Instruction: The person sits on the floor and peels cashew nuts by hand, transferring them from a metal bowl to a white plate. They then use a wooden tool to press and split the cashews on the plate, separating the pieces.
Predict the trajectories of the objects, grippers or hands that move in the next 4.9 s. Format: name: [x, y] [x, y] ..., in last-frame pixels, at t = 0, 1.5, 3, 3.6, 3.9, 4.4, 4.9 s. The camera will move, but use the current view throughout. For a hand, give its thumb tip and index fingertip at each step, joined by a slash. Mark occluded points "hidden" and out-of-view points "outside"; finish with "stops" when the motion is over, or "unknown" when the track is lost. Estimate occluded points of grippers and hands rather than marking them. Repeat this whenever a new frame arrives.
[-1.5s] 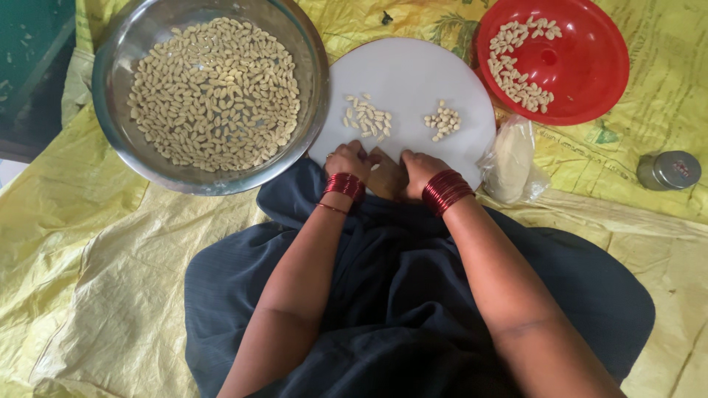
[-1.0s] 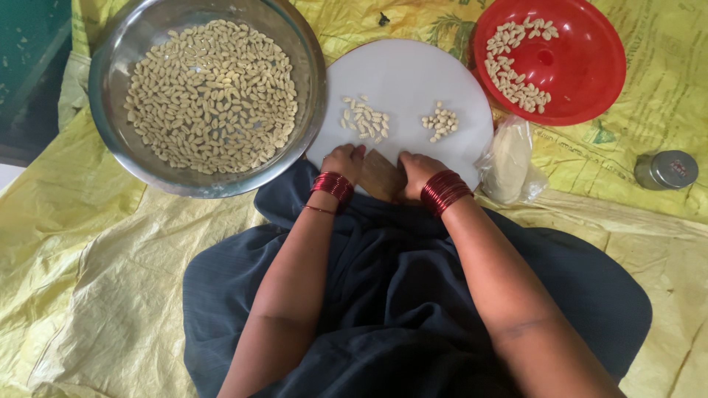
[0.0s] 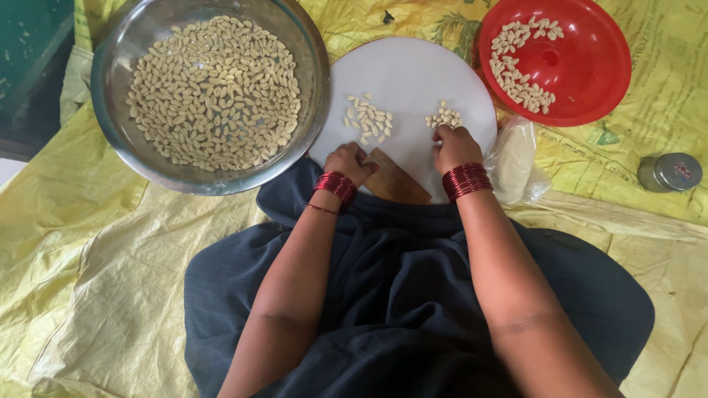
left hand: [377, 168]/[362, 160] [392, 180]/[359, 150] [371, 162]/[363, 158] [390, 175]/[363, 160] [390, 181]/[361, 160] [378, 162]/[361, 161] [372, 158]/[360, 158]
right hand: [436, 148]/[437, 141] [407, 182]/[412, 165] [392, 168]/[386, 158] [404, 174]/[402, 164] [402, 179]/[408, 165] [400, 182]/[406, 168] [407, 173]/[407, 162]

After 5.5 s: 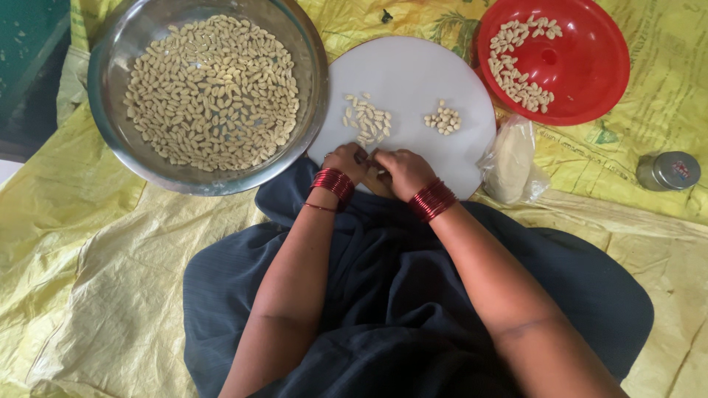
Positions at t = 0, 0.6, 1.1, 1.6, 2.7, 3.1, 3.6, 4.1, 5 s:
wooden comb-like tool: [379, 182] [391, 178] [390, 178] [390, 177] [388, 179] [388, 179] [397, 183] stops
small bunch of cashew pieces: [442, 117] [442, 117] [442, 117] [442, 117] [442, 117] [442, 117] [443, 117] [436, 132] [448, 166]
single pale cashew: hidden hidden [381, 174] [371, 163] hidden hidden hidden hidden hidden
left hand: [370, 163]/[363, 158] [391, 179]/[361, 158] [384, 170]/[363, 158] [373, 171]/[360, 162] [374, 158]/[379, 140] [376, 163]/[372, 138] [378, 194]/[366, 156] [380, 198]/[368, 162] [403, 261]/[407, 248]
right hand: [382, 175]/[378, 162] [410, 183]/[407, 155] [412, 180]/[410, 164] [412, 183]/[410, 164] [404, 194]/[411, 166] [407, 188]/[412, 166] [423, 138]/[464, 104] [425, 135]/[430, 127] [452, 143]/[454, 141]

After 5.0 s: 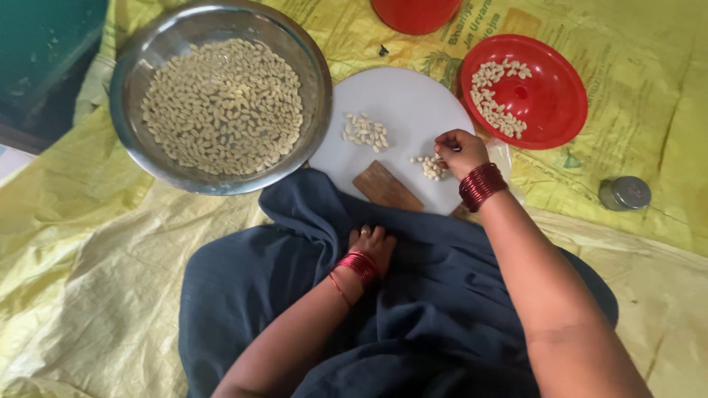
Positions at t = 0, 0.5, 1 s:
left hand: [390, 251]/[393, 240] [385, 261]/[386, 258] [403, 222]/[401, 221]
right hand: [437, 145]/[438, 143] [433, 145]/[427, 144] [416, 162]/[419, 167]

